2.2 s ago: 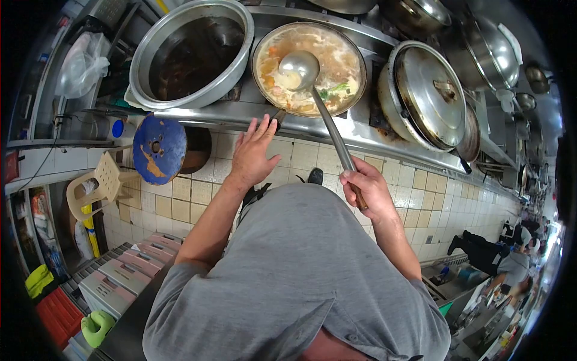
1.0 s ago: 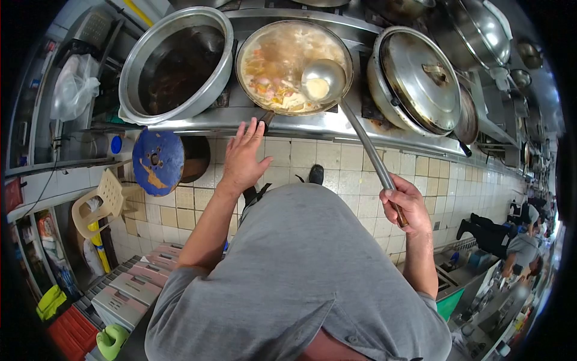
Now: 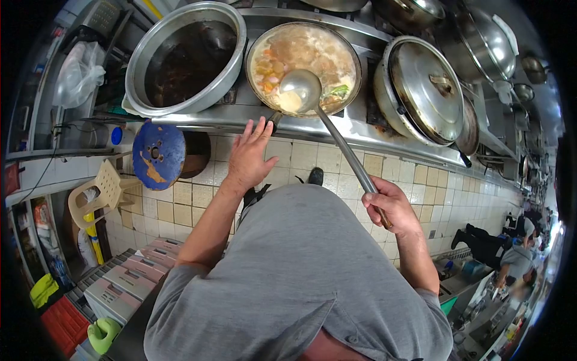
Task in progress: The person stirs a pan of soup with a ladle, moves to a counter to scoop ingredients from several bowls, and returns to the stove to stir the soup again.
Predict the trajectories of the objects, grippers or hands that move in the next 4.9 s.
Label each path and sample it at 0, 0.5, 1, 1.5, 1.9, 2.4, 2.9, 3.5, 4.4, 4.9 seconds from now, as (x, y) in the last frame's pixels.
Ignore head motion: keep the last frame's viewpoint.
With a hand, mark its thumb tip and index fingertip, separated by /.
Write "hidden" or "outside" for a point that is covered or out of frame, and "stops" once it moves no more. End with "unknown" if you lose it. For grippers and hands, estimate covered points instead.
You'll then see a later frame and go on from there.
long steel ladle with wooden grip: (334, 132) (314, 112) (302, 67) (292, 70) (292, 85) (310, 109) (352, 141) (384, 245) (395, 287) (380, 231)
right hand: (368, 195)/(360, 185) (346, 156)/(342, 161) (323, 90)/(322, 95) (312, 89)/(313, 100) (317, 118)/(318, 125) (340, 158)/(332, 150) (377, 188)/(362, 173) (362, 288)/(362, 272) (386, 292)/(384, 291) (386, 291)/(382, 277)

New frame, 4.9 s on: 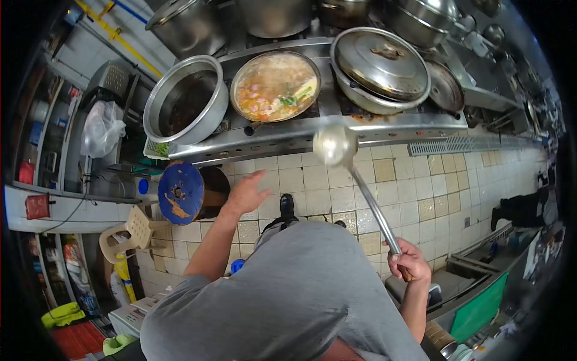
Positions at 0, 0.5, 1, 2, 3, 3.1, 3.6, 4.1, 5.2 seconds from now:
long steel ladle with wooden grip: (362, 188) (305, 125) (297, 120) (284, 92) (296, 88) (298, 92) (293, 89) (299, 95) (318, 112)
left hand: (271, 191)/(267, 170) (239, 135)/(253, 145) (270, 119)/(271, 133) (239, 167)/(244, 177) (220, 210)/(221, 215) (218, 213)/(219, 218) (220, 214)/(221, 219) (221, 207)/(222, 213) (222, 205)/(222, 211)
right hand: (392, 253)/(384, 241) (350, 178)/(349, 153) (325, 167)/(328, 146) (310, 135)/(314, 123) (310, 106)/(311, 110) (312, 105)/(312, 109) (317, 112)/(310, 114) (329, 131)/(325, 127) (366, 151)/(360, 129)

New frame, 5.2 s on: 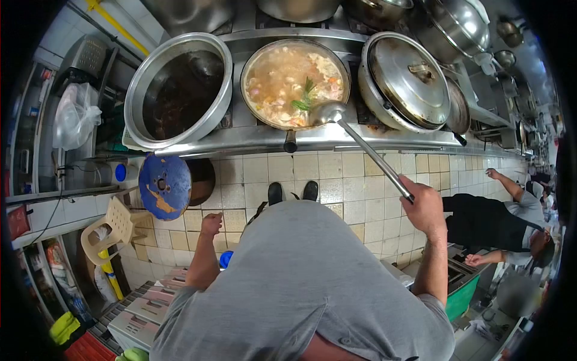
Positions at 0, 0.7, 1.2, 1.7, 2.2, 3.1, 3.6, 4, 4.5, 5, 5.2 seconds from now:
long steel ladle with wooden grip: (360, 143) (337, 126) (349, 111) (369, 104) (361, 100) (322, 125) (336, 111) (348, 108) (330, 119) stops
right hand: (404, 198)/(403, 175) (363, 181)/(366, 162) (370, 175)/(371, 156) (386, 178)/(389, 154) (377, 179)/(378, 153) (353, 183)/(355, 160) (361, 183)/(365, 159) (371, 181)/(375, 157) (352, 178)/(353, 158) stops

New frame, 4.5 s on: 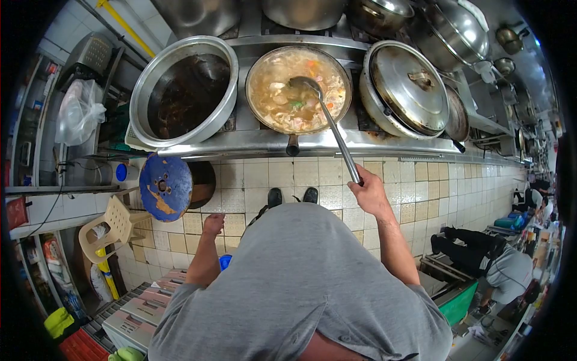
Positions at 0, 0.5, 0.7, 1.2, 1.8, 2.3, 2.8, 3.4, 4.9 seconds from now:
long steel ladle with wooden grip: (332, 124) (329, 123) (329, 123) (329, 123) (336, 115) (342, 112) (342, 116) (340, 135) (352, 120)
right hand: (352, 182)/(353, 162) (349, 180)/(350, 161) (350, 181)/(351, 162) (350, 180)/(352, 163) (355, 181)/(358, 161) (362, 184)/(366, 162) (359, 184)/(365, 162) (374, 203)/(376, 180) (367, 184)/(371, 165)

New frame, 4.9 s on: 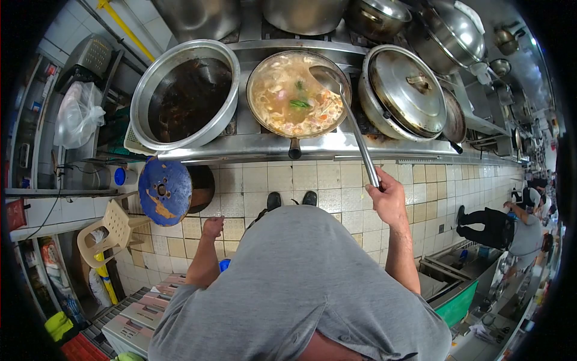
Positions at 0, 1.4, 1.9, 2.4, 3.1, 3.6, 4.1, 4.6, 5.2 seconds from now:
long steel ladle with wooden grip: (353, 124) (332, 125) stops
right hand: (369, 185)/(373, 167) (348, 181)/(348, 167) (348, 180)/(349, 164) stops

